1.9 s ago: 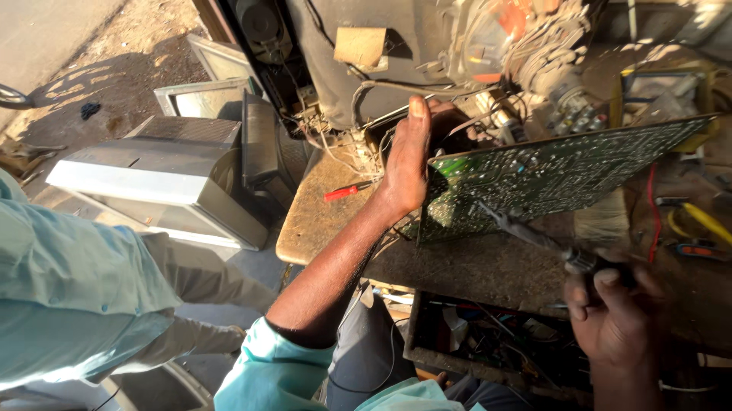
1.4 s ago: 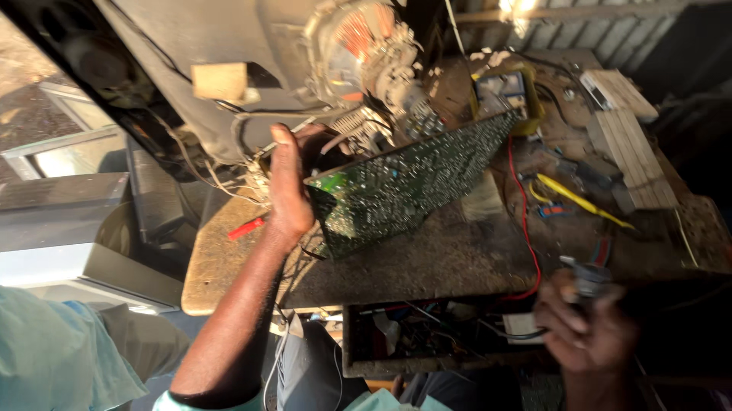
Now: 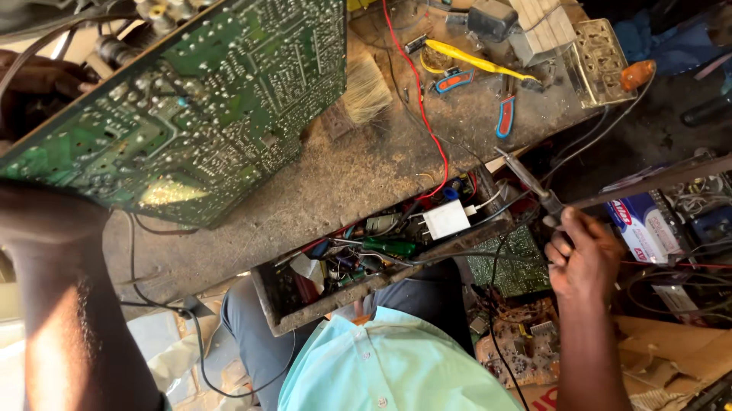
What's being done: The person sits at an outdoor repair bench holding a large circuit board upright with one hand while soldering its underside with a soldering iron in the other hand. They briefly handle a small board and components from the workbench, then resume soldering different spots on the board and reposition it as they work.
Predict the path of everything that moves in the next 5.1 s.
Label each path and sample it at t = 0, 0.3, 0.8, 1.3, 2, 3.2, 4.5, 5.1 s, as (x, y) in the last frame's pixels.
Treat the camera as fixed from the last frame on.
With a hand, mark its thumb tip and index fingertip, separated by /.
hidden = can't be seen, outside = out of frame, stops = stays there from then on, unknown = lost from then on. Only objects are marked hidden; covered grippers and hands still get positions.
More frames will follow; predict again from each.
large green circuit board: (206, 114) (256, 97) (233, 89) (192, 92) (203, 89) (222, 83) (222, 83) (212, 81)
soldering iron with black handle: (549, 202) (536, 162) (382, 148) (327, 154) (318, 168) (305, 192) (312, 194) (256, 201)
left hand: outside/(101, 110) outside/(85, 42) outside/(93, 26) outside/(87, 32) outside/(87, 34) outside/(91, 52) outside/(85, 38) outside/(62, 95)
right hand: (577, 215)/(573, 215) (548, 192)/(549, 192) (419, 162)/(414, 157) (363, 163)/(357, 157) (352, 186)/(353, 165) (352, 240)/(349, 229) (363, 253)/(355, 220) (309, 244)/(268, 233)

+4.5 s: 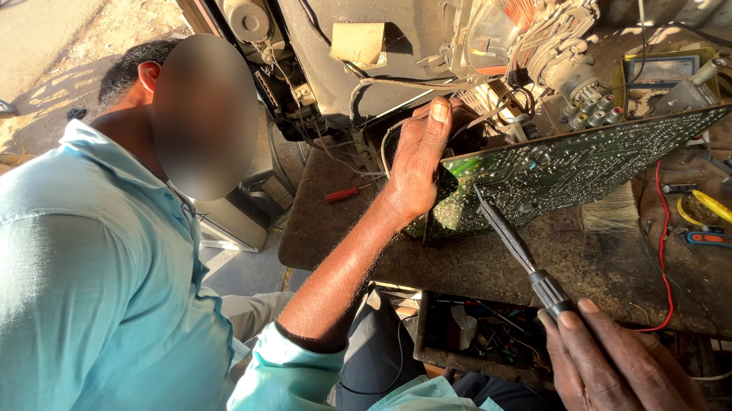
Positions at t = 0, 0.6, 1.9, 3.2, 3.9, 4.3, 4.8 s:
soldering iron with black handle: (535, 276) (535, 266) (557, 245) (558, 247) (564, 249) (586, 247) (569, 262)
left hand: (436, 102)/(468, 109) (445, 106)/(440, 136) (460, 108)/(466, 133) (492, 137)/(473, 126) (490, 134)/(457, 134) (494, 155)/(496, 146) (491, 141)/(477, 142)
right hand: (556, 354)/(573, 322) (559, 323)/(540, 296) (581, 291)/(602, 262) (574, 289)/(603, 260) (581, 291)/(615, 259) (624, 265)/(648, 257) (608, 290)/(629, 275)

